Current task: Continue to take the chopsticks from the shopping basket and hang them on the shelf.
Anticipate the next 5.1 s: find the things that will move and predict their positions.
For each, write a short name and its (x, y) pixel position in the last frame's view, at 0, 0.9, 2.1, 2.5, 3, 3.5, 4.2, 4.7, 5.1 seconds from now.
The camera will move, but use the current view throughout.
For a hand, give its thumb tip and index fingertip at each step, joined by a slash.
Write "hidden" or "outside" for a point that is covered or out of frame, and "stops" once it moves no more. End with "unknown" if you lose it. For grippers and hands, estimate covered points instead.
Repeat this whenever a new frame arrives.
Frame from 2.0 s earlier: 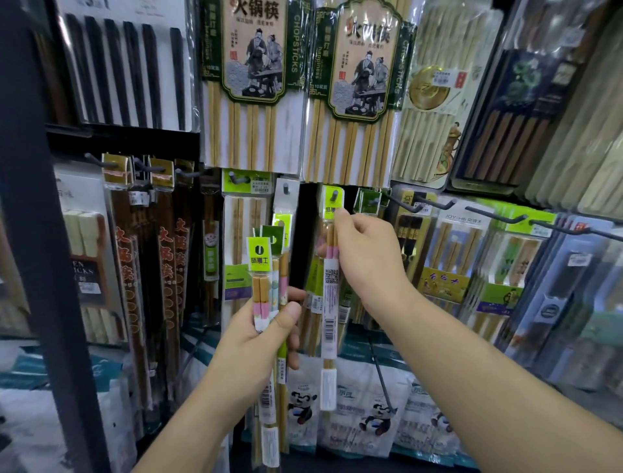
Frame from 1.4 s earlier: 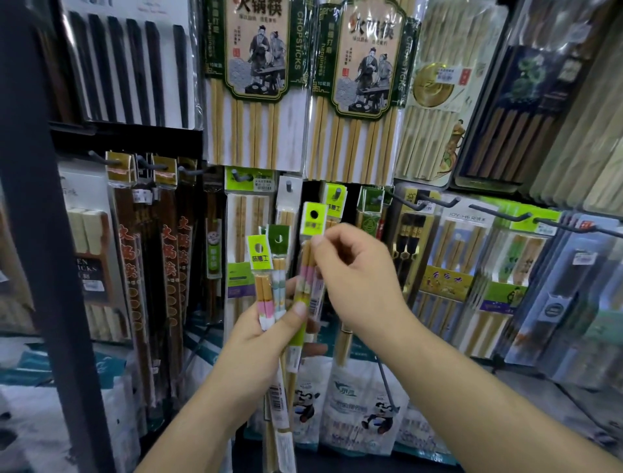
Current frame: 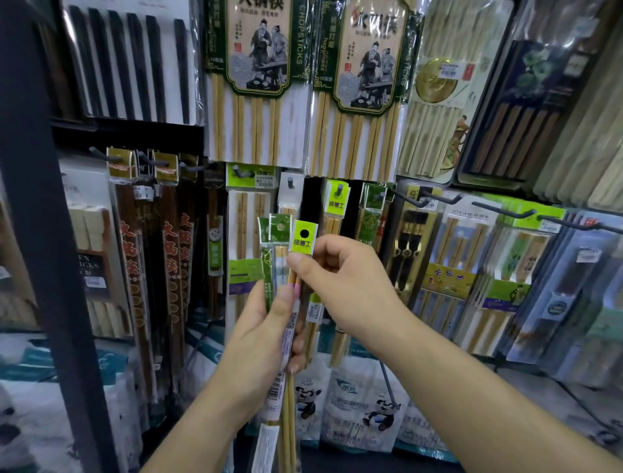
pink-banded chopstick pack with white label: (283, 351) (328, 295) (329, 272) stops
blue-banded chopstick pack: (281, 273) (276, 334) (364, 305) (360, 297) (377, 218) hidden hidden hidden hidden
dark green chopstick pack: (268, 278) (264, 285) (291, 347) (293, 349) (348, 338) (368, 295) (366, 281) (362, 273) (349, 288)
left hand: (293, 285)/(303, 281) (284, 285)/(295, 296) (308, 298)/(330, 308) (303, 302)/(330, 305) (353, 300)/(374, 287) (376, 253)/(378, 245) (367, 258)/(374, 269) (369, 292)/(363, 294) (290, 442)/(286, 441)
right hand: (292, 252)/(302, 272) (343, 205)/(340, 242) (385, 199)/(397, 230) (382, 203)/(390, 235) (371, 230)/(378, 268) (387, 197)/(384, 227) (380, 203)/(376, 227) (371, 227)/(372, 240) (347, 421)/(351, 440)

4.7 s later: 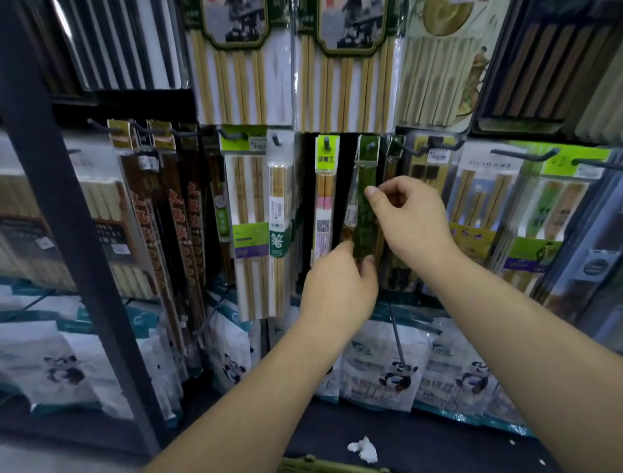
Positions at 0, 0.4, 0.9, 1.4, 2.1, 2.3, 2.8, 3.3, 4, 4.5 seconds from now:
left hand: (368, 251)/(364, 255) (296, 393)/(294, 392) outside outside outside outside outside outside outside (334, 442)/(337, 448)
right hand: (369, 183)/(370, 197) (349, 376)/(351, 394) outside outside outside outside outside outside outside outside

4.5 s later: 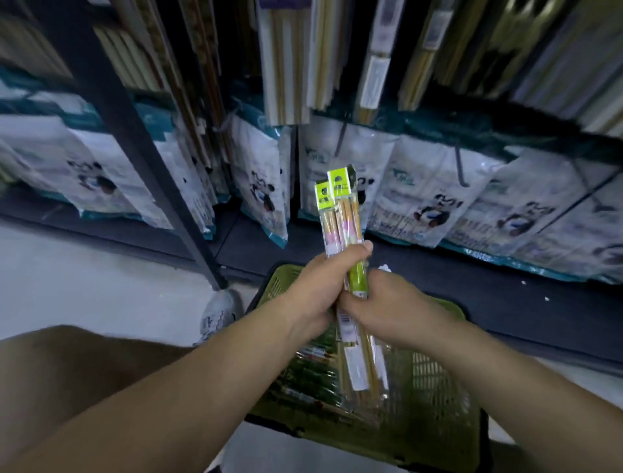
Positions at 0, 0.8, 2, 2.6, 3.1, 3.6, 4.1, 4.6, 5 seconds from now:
orange-patterned chopstick pack: hidden (475, 74) outside outside outside outside outside outside hidden
chopstick pack with lime label: (357, 278) (419, 114) (385, 65) (382, 65) (379, 64) (383, 72) (362, 73) (373, 79) (373, 73)
pink-banded chopstick pack with white label: (343, 293) (381, 119) (351, 63) (349, 57) (347, 63) (352, 71) (335, 71) (344, 77) (343, 79)
left hand: (371, 247)/(372, 255) (480, 74)/(459, 86) (418, 29)/(417, 26) (417, 24)/(414, 24) (407, 37)/(422, 15) (415, 41)/(424, 34) (391, 32)/(402, 26) (399, 50)/(406, 39) (404, 30)/(396, 37)
right hand: (334, 289)/(341, 299) outside outside outside outside outside outside outside outside

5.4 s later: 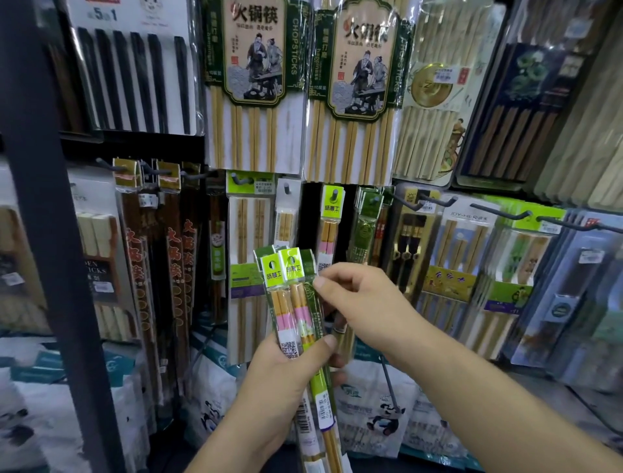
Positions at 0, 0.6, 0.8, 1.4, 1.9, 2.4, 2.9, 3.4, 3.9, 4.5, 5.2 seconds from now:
red-banded chopstick pack: (316, 312) (370, 311) (369, 306) (349, 290) (349, 290) (349, 290) hidden hidden hidden hidden hidden
dark green chopstick pack: hidden hidden hidden (309, 297) (365, 312) (373, 313) (358, 241) stops
chopstick pack with lime label: (312, 361) (302, 360) (304, 360) (311, 361) (309, 361) (311, 361) (316, 364) (337, 337) (329, 311) (324, 245) (324, 245)
pink-banded chopstick pack with white label: hidden hidden hidden hidden hidden hidden hidden (301, 362) (287, 362) (295, 354) (304, 367)
pink-banded chopstick pack with white label: (293, 366) (283, 365) (285, 364) (292, 366) (288, 366) (292, 366) (295, 369) (288, 367) (271, 367) (285, 370) (278, 367)
left hand: (332, 338)/(333, 334) (316, 332)/(308, 340) (318, 334)/(313, 338) (329, 338)/(327, 338) (327, 337)/(320, 345) (328, 337)/(323, 342) (335, 339)/(323, 341) (316, 323)/(325, 335) (301, 318)/(306, 347) (326, 339)/(314, 358) (290, 313)/(311, 323)
right hand: (314, 277)/(307, 288) (384, 203)/(372, 219) (382, 205)/(373, 224) (335, 254)/(336, 271) (377, 212)/(369, 239) (383, 208)/(389, 241) (370, 226)/(375, 249) (347, 223)/(335, 251) (346, 204)/(334, 237) (271, 301)/(296, 301) (291, 279)/(292, 290)

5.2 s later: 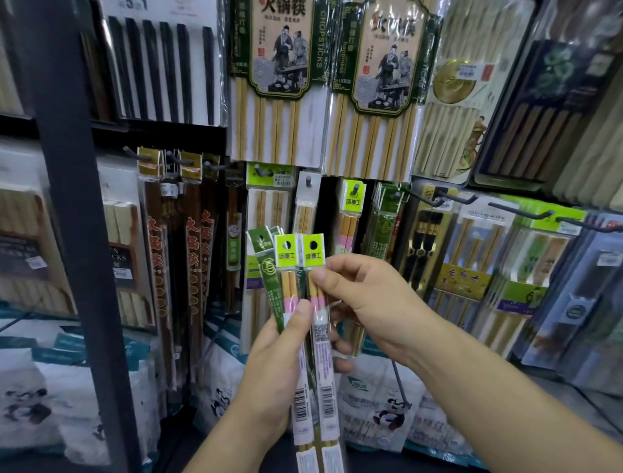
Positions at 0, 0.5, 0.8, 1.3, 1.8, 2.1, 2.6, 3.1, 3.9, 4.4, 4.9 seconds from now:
pink-banded chopstick pack with white label: (323, 356) (353, 319) (345, 314) (344, 233) hidden hidden hidden hidden hidden hidden hidden
pink-banded chopstick pack with white label: (297, 356) (288, 357) (286, 358) (300, 361) (327, 306) (341, 302) (352, 263) stops
dark green chopstick pack: hidden hidden hidden hidden hidden hidden (304, 345) (328, 344) (372, 306) (373, 271) hidden
dark green chopstick pack: hidden hidden hidden hidden hidden hidden hidden (313, 339) (306, 351) (321, 352) (370, 302)
dark green chopstick pack: hidden hidden hidden hidden hidden hidden hidden hidden hidden (308, 337) (316, 353)
left hand: (310, 304)/(327, 315) (306, 304)/(305, 314) (306, 308)/(299, 324) (304, 292)/(317, 332) (284, 298)/(302, 328) (291, 298)/(303, 327) (315, 308)/(322, 333) (322, 305)/(338, 338) (306, 305)/(325, 344) (327, 314)/(335, 330) (325, 318)/(347, 322)
right hand: (311, 271)/(312, 281) (363, 198)/(357, 225) (363, 206)/(362, 236) (306, 265)/(308, 282) (365, 200)/(353, 218) (362, 203)/(362, 232) (310, 255)/(314, 270) (339, 256)/(339, 271) (402, 200)/(397, 226) (389, 221)/(387, 245) (407, 201)/(397, 227)

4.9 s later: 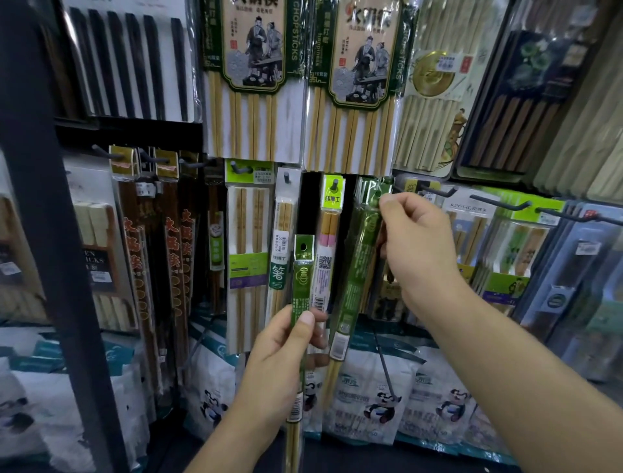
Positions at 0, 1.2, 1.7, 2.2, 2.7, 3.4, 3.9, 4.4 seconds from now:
dark green chopstick pack: (351, 297) (368, 225) hidden hidden hidden hidden hidden hidden
dark green chopstick pack: (298, 351) (316, 353) (352, 287) (353, 282) (354, 283) (362, 252) (359, 266) (358, 254)
left hand: (306, 315)/(329, 319) (325, 317)/(344, 317) (344, 324)/(363, 323) (347, 320)/(364, 320) (350, 317)/(359, 317) (374, 263)/(349, 234) (366, 202)/(348, 196) (365, 198)/(343, 201)
right hand: (387, 195)/(377, 222) (334, 250)/(346, 282) (381, 188)/(374, 216) (387, 193)/(378, 216) (378, 197)/(377, 227) (365, 262)/(365, 266) (380, 225)/(370, 204) (372, 220)/(361, 204)

